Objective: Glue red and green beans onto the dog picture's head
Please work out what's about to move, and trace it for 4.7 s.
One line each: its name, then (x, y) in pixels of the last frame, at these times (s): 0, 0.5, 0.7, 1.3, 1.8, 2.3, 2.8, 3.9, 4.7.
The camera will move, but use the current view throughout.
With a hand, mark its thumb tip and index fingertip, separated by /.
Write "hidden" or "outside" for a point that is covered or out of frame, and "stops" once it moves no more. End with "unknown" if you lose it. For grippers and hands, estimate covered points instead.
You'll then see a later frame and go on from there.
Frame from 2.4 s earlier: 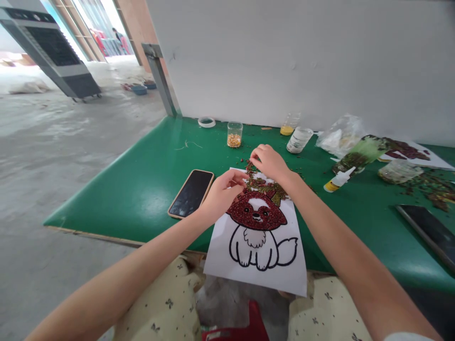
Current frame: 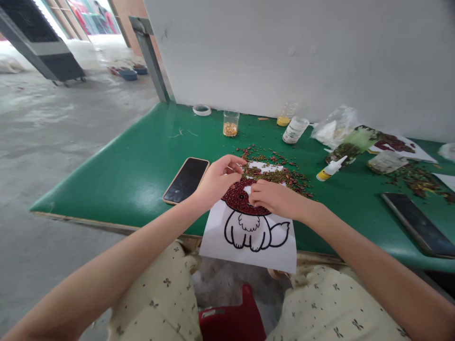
left hand: (240, 178)/(247, 166) (241, 177)/(247, 165) (241, 178)/(247, 165) (240, 178)/(247, 166) (239, 179)/(246, 167) (242, 187)/(251, 172) (237, 190)/(247, 174) (207, 155)/(210, 139) (211, 184)/(220, 179)
right hand: (255, 200)/(257, 209) (256, 200)/(256, 208) (256, 201)/(256, 209) (257, 201)/(257, 208) (258, 199)/(257, 205) (276, 175)/(268, 174) (267, 200)/(260, 204) (307, 194)/(303, 180) (303, 212)/(310, 185)

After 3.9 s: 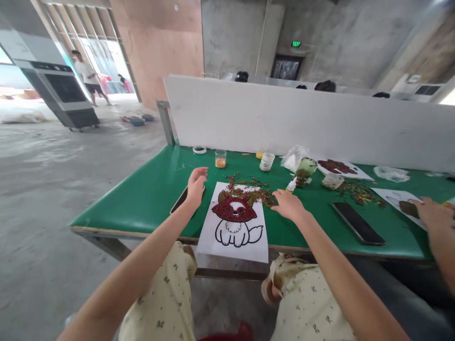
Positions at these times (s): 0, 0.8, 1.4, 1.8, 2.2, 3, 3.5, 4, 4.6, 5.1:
left hand: (204, 180)/(207, 171) (207, 201)/(213, 196) (208, 207)/(219, 192) (220, 202)/(231, 185) (219, 202)/(231, 191) (233, 195)/(233, 199) (230, 202)/(231, 205) (237, 198)/(238, 201) (216, 196)/(219, 198) (217, 195)/(221, 191)
right hand: (274, 205)/(272, 195) (275, 219)/(279, 199) (270, 209)/(272, 196) (265, 201)/(264, 198) (268, 198)/(265, 199) (235, 197)/(231, 196) (252, 198)/(250, 196) (265, 200)/(263, 200) stops

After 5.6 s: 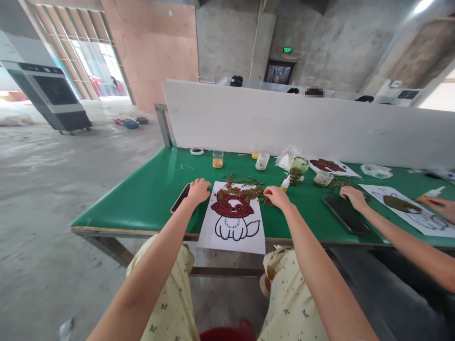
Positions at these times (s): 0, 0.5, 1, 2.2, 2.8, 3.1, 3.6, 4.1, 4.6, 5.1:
left hand: (207, 191)/(210, 187) (208, 193)/(215, 191) (211, 194)/(218, 193) (212, 194)/(218, 193) (211, 194)/(216, 193) (212, 194)/(220, 192) (215, 196)/(224, 190) (215, 197)/(226, 190) (215, 214)/(213, 198) (205, 231)/(216, 220)
right hand: (266, 194)/(264, 195) (247, 189)/(243, 184) (239, 192)/(237, 186) (239, 192)/(233, 192) (265, 195)/(261, 197) (260, 195)/(256, 197) (239, 194)/(233, 193) (238, 197)/(229, 192) (253, 215)/(267, 229) (260, 223)/(262, 229)

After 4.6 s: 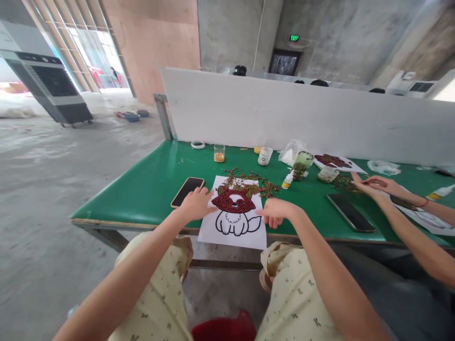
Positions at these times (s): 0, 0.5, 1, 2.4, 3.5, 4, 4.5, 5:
dog picture sheet with glued beans: (233, 209) (236, 202) (240, 181) (230, 218) stops
left hand: (215, 208)/(213, 192) (205, 226)/(216, 215) (206, 180)/(214, 178) (186, 249)/(209, 235) (190, 245)/(204, 240) stops
right hand: (254, 211)/(268, 225) (261, 219)/(263, 224) (269, 175)/(266, 183) (255, 241)/(252, 242) (253, 197)/(235, 195) (253, 195)/(241, 191) (258, 195)/(242, 191) (257, 200)/(239, 196)

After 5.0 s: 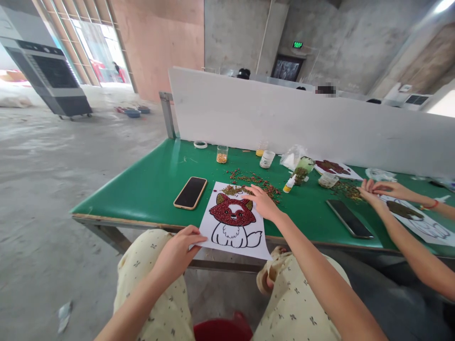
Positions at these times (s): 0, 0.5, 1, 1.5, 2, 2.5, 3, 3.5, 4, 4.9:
left hand: (197, 244)/(208, 243) (196, 245)/(208, 242) (196, 245)/(208, 242) (196, 246)/(208, 242) (199, 246)/(210, 243) (198, 247)/(209, 243) (197, 246)/(209, 241) (199, 244)/(210, 238) (207, 242)/(215, 238) (212, 240)/(219, 237)
right hand: (260, 203)/(242, 197) (255, 202)/(240, 198) (256, 201)/(243, 193) (240, 198)/(241, 189) (220, 200)/(222, 189) (222, 197)/(225, 187) (238, 191)/(242, 182) (248, 188)/(252, 181) (260, 187)/(260, 181) (253, 189)/(249, 184)

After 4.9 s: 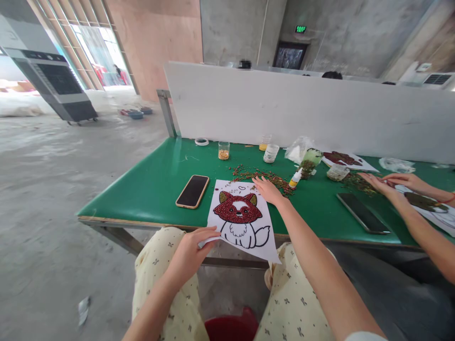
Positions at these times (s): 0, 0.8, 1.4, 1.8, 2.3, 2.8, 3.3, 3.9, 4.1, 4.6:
right hand: (257, 184)/(253, 179) (260, 183)/(261, 175) (251, 184)/(258, 173) (257, 180)/(255, 173) (237, 195)/(239, 184) (247, 188)/(250, 178) (233, 190)/(238, 179) (220, 192)/(222, 181) (224, 190)/(228, 180) (230, 187)/(229, 180)

